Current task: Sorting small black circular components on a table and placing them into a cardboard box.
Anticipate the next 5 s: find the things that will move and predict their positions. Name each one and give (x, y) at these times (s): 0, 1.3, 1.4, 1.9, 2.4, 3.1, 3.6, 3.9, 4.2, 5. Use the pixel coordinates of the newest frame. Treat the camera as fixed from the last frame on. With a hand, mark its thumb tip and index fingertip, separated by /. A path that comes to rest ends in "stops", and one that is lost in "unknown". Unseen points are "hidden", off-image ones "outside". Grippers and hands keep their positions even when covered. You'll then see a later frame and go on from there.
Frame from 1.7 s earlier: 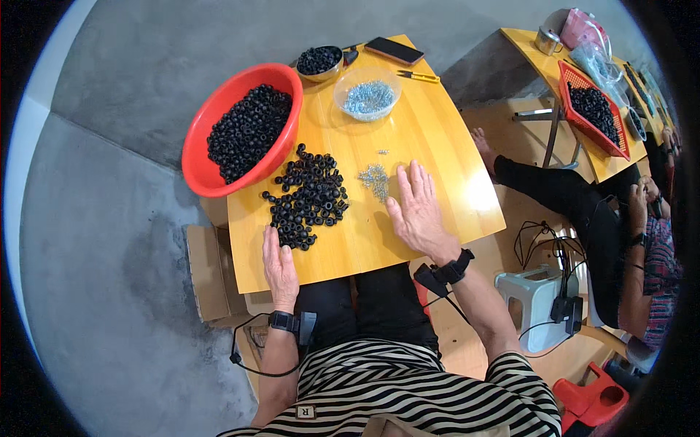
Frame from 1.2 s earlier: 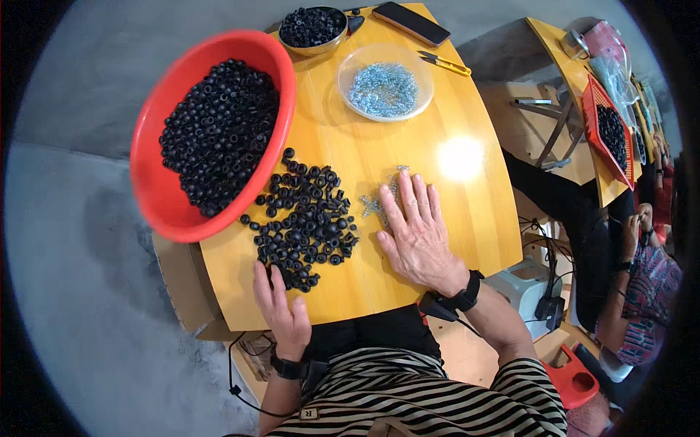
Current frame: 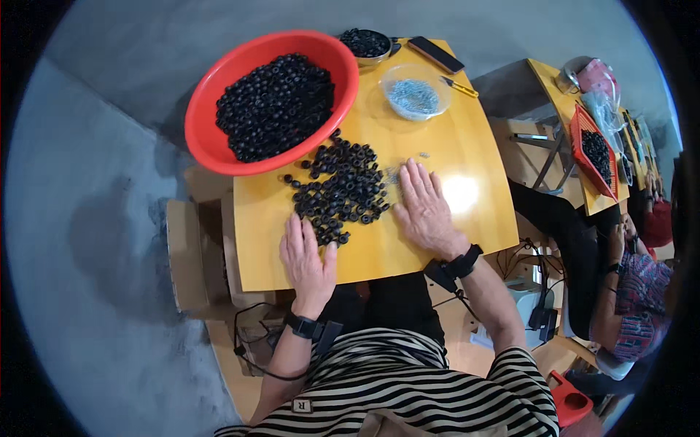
black round plastic cap: hidden hidden (304, 238) (304, 238) (302, 243) (333, 256) (357, 265) (358, 265) (357, 267) (370, 285)
small metal spring: hidden hidden hidden hidden hidden hidden (428, 204) (428, 204) (425, 205) (374, 286)
left hand: (331, 246)/(305, 222) (310, 243)/(297, 222) (307, 248)/(298, 232) (305, 251)/(295, 235) (304, 250)/(297, 237) (358, 278)/(356, 261) (358, 274)/(356, 258) (357, 275)/(355, 258) (357, 277)/(354, 260) (371, 292)/(369, 277)
right hand: (398, 204)/(408, 167) (378, 233)/(378, 207) (391, 239)/(391, 223) (370, 251)/(376, 253) (371, 251)/(375, 253) (359, 266)/(357, 265) (410, 239)/(411, 235) (433, 211)/(434, 207) (431, 208)/(433, 205) (378, 287)/(379, 285)

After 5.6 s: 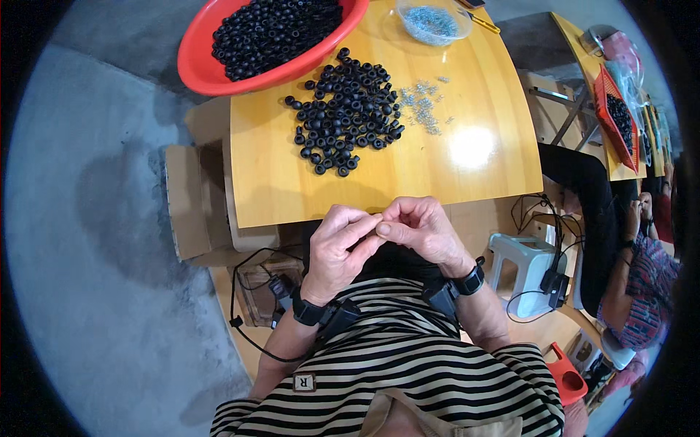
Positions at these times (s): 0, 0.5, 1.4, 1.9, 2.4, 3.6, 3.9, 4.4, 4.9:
black round plastic cap: hidden hidden (361, 213) (364, 218) (364, 280) (362, 268) (370, 275) (391, 305) (404, 320)
small black plastic piece: (378, 143) (378, 143) (378, 143) (379, 142) (266, 195) hidden hidden hidden hidden
small metal spring: hidden hidden (361, 212) (363, 218) (356, 284) (348, 276) (363, 290) (384, 310) (402, 325)
left hand: (381, 237)/(381, 217) (373, 228)/(368, 209) (364, 223)/(358, 206) (367, 227)/(360, 209) (370, 285)/(356, 267) (369, 276)/(349, 262) (377, 285)/(360, 272) (392, 308)/(385, 296) (402, 324)/(403, 314)
right hand: (380, 225)/(381, 228) (367, 215)/(372, 223) (389, 155)/(393, 146) (384, 149)/(390, 141) (266, 202)/(271, 194) (324, 228)/(322, 226) (340, 225)/(339, 225) (392, 227)/(387, 226) (402, 247)/(398, 246)

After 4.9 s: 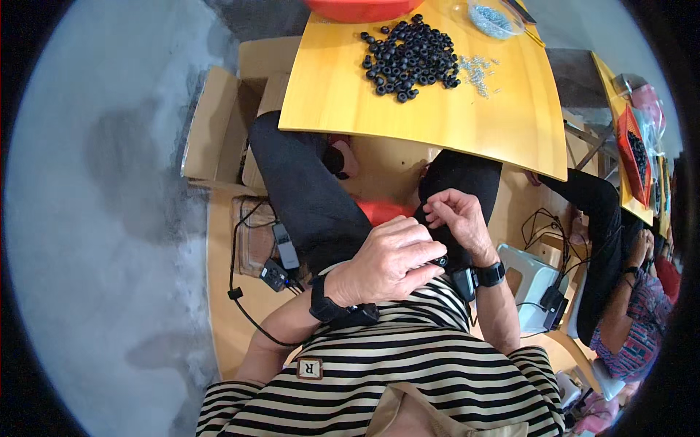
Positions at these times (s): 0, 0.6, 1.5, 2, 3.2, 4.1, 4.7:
black round plastic cap: (441, 261) (382, 166) (395, 129) (398, 118) (416, 116) (417, 114) (425, 138)
black plastic plunger piece: (412, 94) (412, 94) (427, 97) (430, 100) (421, 105) (441, 105) (441, 115)
small metal spring: (442, 261) (383, 167) (395, 130) (398, 118) (416, 116) (417, 114) (425, 138)
left hand: (436, 269)/(442, 251) (385, 177)/(381, 156) (397, 139)/(393, 122) (399, 127)/(396, 109) (416, 129)/(419, 108) (416, 124)/(416, 105) (423, 155)/(426, 126)
right hand: (435, 202)/(429, 202) (426, 112)/(426, 102) (430, 113)/(434, 107) (434, 116)/(435, 109) (424, 118)/(424, 113) (439, 115)/(438, 110) (438, 131)/(439, 119)

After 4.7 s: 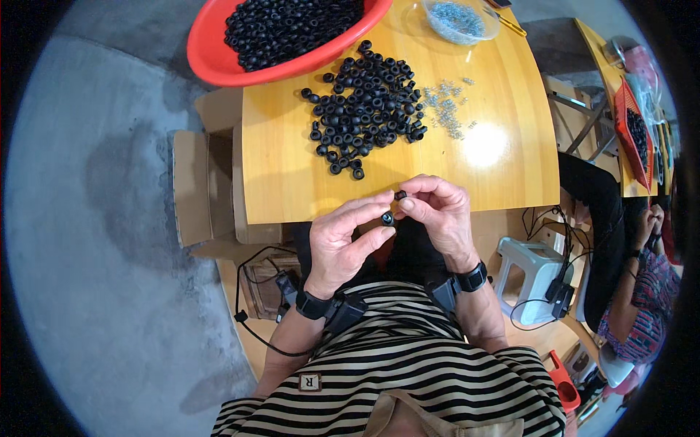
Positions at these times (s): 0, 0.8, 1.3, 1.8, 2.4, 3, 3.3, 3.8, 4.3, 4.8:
black round plastic cap: (387, 219) (388, 224) (389, 227) (391, 229) (393, 233) (397, 237) (397, 236) (399, 238) (400, 240) (403, 246)
black plastic plunger piece: (400, 196) (403, 223) (404, 229) (402, 231) (404, 235) (406, 238) (407, 239) stops
left hand: (388, 235)/(386, 207) (386, 239)/(386, 212) (388, 243)/(385, 213) (390, 244)/(389, 216) (392, 247)/(392, 219) (393, 248)/(396, 224) (393, 249)/(397, 223) (396, 249)/(401, 223) (397, 252)/(402, 226) (397, 252)/(405, 228)
right hand: (403, 203)/(402, 188) (405, 231)/(406, 217) (405, 239)/(405, 223) (403, 239)/(405, 224) (405, 246)/(407, 228) (409, 245)/(410, 233) (410, 246)/(412, 234) (410, 247)/(414, 237) (414, 247)/(418, 239) (413, 252)/(418, 245)

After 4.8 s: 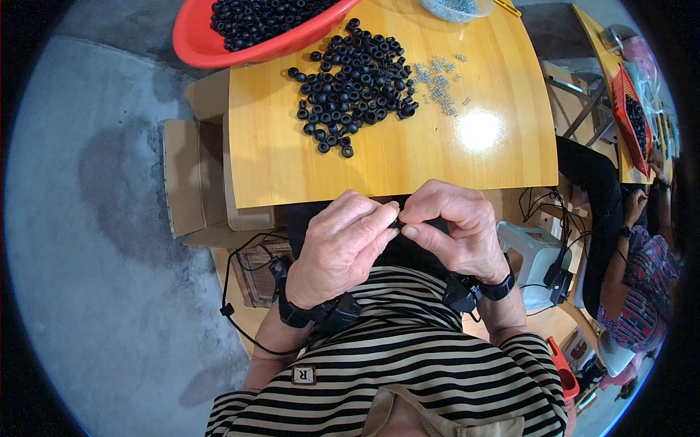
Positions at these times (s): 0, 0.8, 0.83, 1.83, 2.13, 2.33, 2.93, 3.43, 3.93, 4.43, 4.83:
right hand: (405, 231)/(410, 222) (410, 230)/(410, 216) (410, 231)/(410, 216) (409, 237)/(415, 223) (414, 236)/(420, 224) (412, 233)/(417, 223) (414, 235)/(419, 225) (411, 237)/(417, 225) (413, 236)/(420, 228) (414, 232)/(414, 224) (421, 227)/(417, 214)

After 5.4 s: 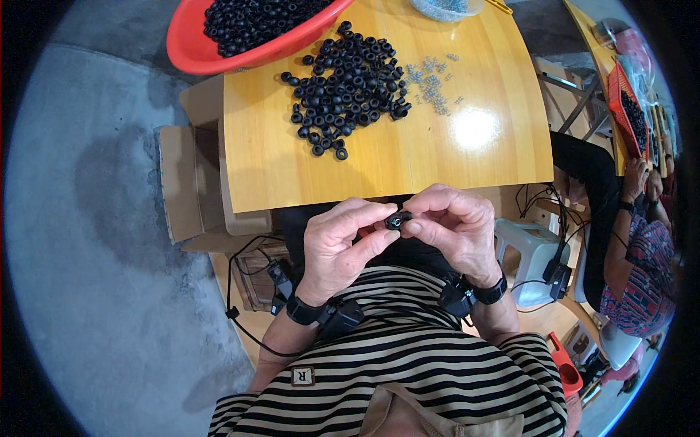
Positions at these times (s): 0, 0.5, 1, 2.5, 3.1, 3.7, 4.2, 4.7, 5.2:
right hand: (411, 225)/(408, 209) (417, 229)/(415, 213) (411, 231)/(412, 214) (413, 233)/(415, 221) (408, 233)/(414, 219) (412, 226)/(410, 217) (411, 223)/(407, 212) (408, 223)/(407, 214) (410, 229)/(409, 219)

